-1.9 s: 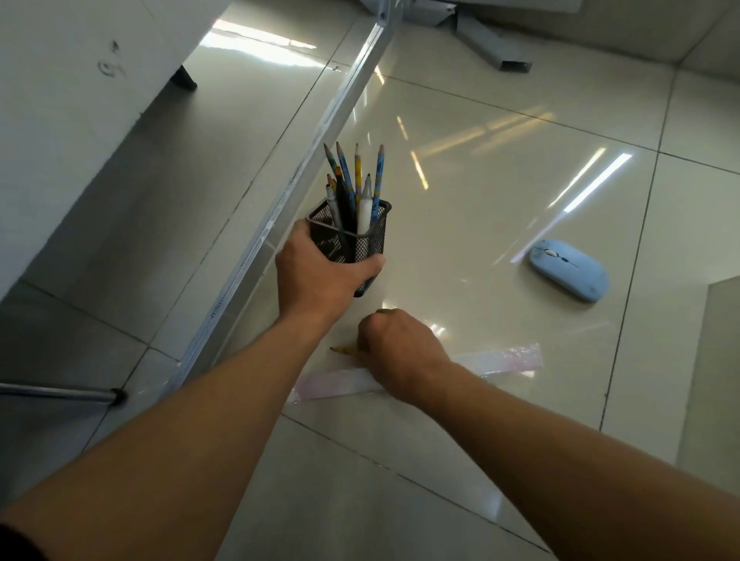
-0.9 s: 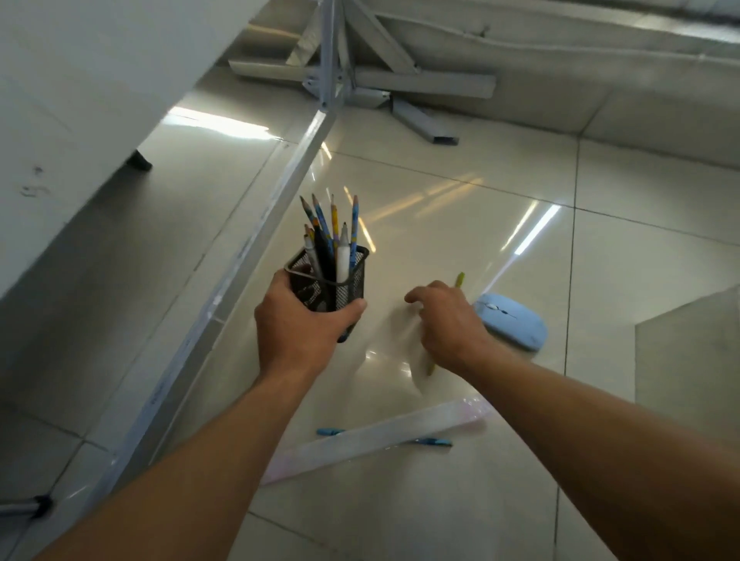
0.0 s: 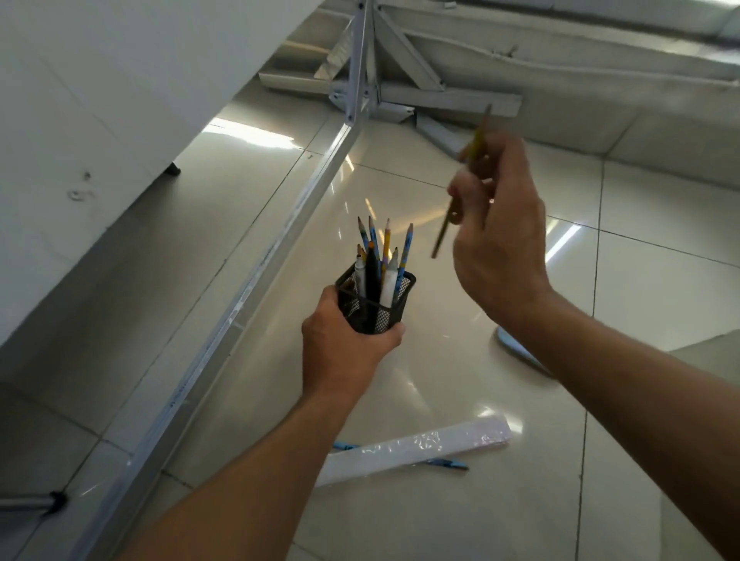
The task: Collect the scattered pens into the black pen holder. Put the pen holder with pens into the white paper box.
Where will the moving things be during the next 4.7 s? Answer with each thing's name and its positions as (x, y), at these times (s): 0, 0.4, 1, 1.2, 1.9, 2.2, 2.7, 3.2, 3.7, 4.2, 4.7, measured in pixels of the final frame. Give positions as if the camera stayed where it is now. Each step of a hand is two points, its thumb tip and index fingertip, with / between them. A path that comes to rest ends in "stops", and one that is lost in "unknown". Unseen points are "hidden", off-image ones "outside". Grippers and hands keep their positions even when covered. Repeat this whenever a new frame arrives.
black mesh pen holder: (375, 303) (366, 311) (312, 326) (311, 338) (346, 313) (404, 310) (444, 342) (493, 324) outside outside outside
yellow pencil: (460, 185) (394, 260) (344, 279) (345, 288) (385, 265) (448, 261) (494, 265) (545, 270) outside hidden hidden
blue patterned pencil: (405, 457) (405, 457) (450, 474) (458, 477) (481, 262) (514, 172) (497, 303) (556, 253) outside hidden hidden
left hand: (406, 328)/(363, 290) (401, 332)/(356, 293) (346, 346)/(300, 308) (346, 356)/(299, 320) (384, 339)/(338, 299) (436, 342)/(393, 297) (485, 372)/(439, 320) (541, 359)/(496, 307) outside outside outside
right hand: (473, 174)/(467, 157) (387, 260)/(399, 261) (345, 433)/(352, 431) (339, 444)/(339, 432) (497, 196)/(493, 177) (530, 125)/(544, 102) (457, 268)/(464, 245) (528, 321)/(558, 288) outside outside outside

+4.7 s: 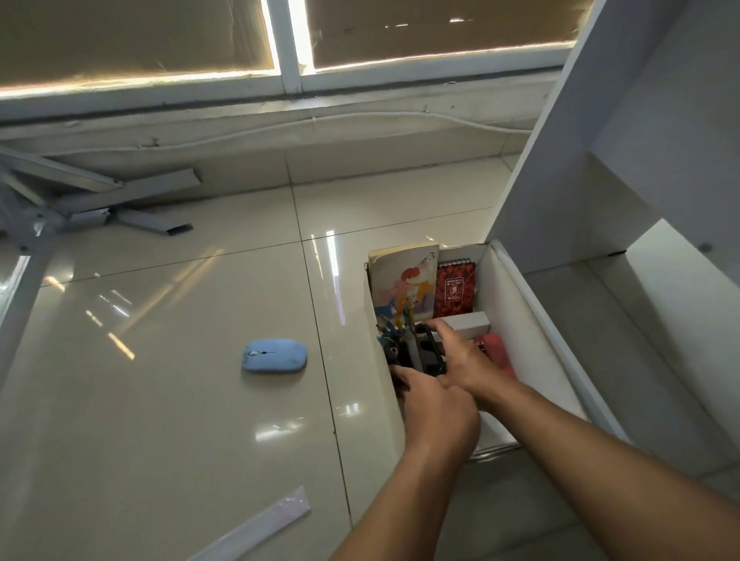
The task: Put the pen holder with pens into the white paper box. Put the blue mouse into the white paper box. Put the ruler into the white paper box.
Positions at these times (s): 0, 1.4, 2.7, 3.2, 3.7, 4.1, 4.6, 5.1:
blue computer mouse: (274, 355) (262, 371) (458, 361) (451, 358) (466, 369) stops
left hand: (448, 394)/(387, 362) (233, 425)/(217, 393) (464, 441)/(463, 428) (470, 455)/(452, 419) (467, 406)/(472, 416) (394, 391)/(369, 357) (404, 399)/(396, 365) (175, 527)/(175, 500)
right hand: (427, 382)/(418, 326) (280, 387)/(267, 359) (441, 375)/(471, 354) (457, 371)/(466, 353) (451, 355)/(468, 346) (489, 348)/(481, 342) (495, 357)/(488, 353) (186, 516)/(184, 501)

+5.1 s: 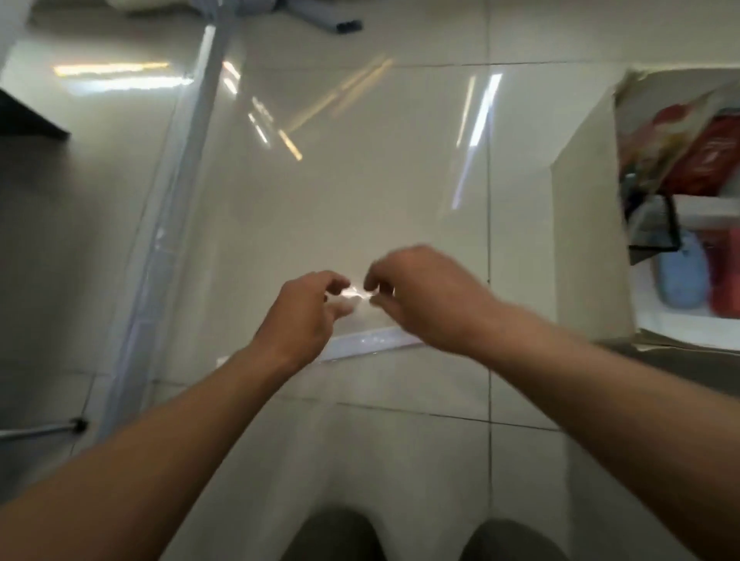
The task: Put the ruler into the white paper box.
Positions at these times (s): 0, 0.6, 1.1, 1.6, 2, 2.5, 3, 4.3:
ruler in pink and clear sleeve: (338, 346) (344, 347) (503, 3) outside (730, 170) outside (659, 104) (658, 119)
left hand: (348, 304)/(346, 284) (331, 343)/(331, 333) outside outside (710, 165)/(729, 122) (732, 148)/(736, 96) (690, 26)/outside (436, 333)/(421, 241)
right hand: (372, 293)/(366, 282) (357, 343)/(350, 322) (539, 51)/(526, 41) outside outside outside (727, 117)/(720, 114) (462, 333)/(487, 243)

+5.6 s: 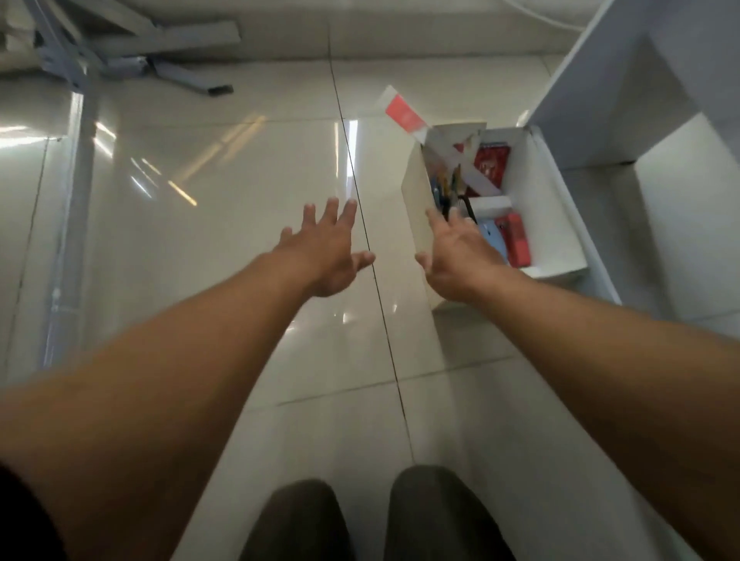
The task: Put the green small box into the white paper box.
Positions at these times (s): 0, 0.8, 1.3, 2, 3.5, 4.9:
small green box: hidden hidden hidden outside outside (349, 362)
left hand: (371, 250)/(348, 194) outside/(429, 369) (509, 464)/(450, 360) (407, 522)/(341, 414) outside (366, 353)/(324, 357)
right hand: (421, 255)/(432, 207) (632, 501)/(635, 377) (533, 424)/(561, 339) (475, 455)/(511, 351) outside/(61, 557) (371, 390)/(352, 354)

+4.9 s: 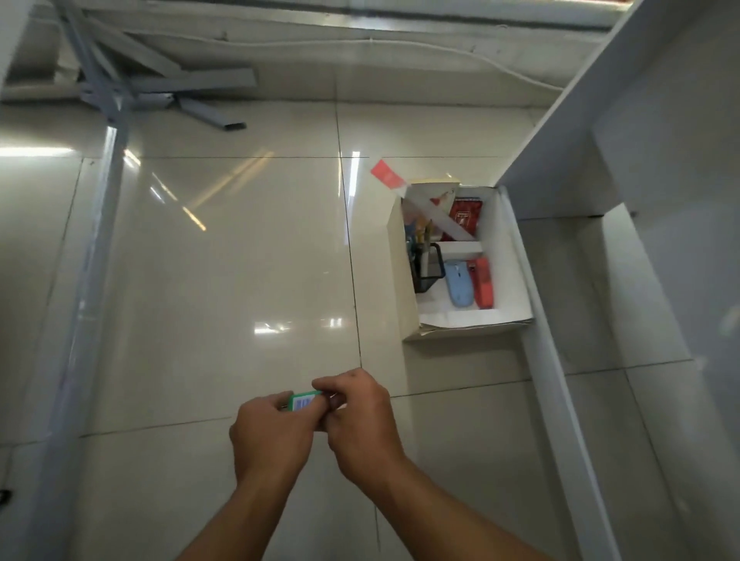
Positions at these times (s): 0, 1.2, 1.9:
small green box: (305, 401) (423, 296) (422, 290)
left hand: (325, 389)/(295, 386) (452, 312)/(433, 288) (451, 307)/(450, 294)
right hand: (330, 417)/(318, 385) (436, 295)/(443, 291) (441, 295)/(436, 299)

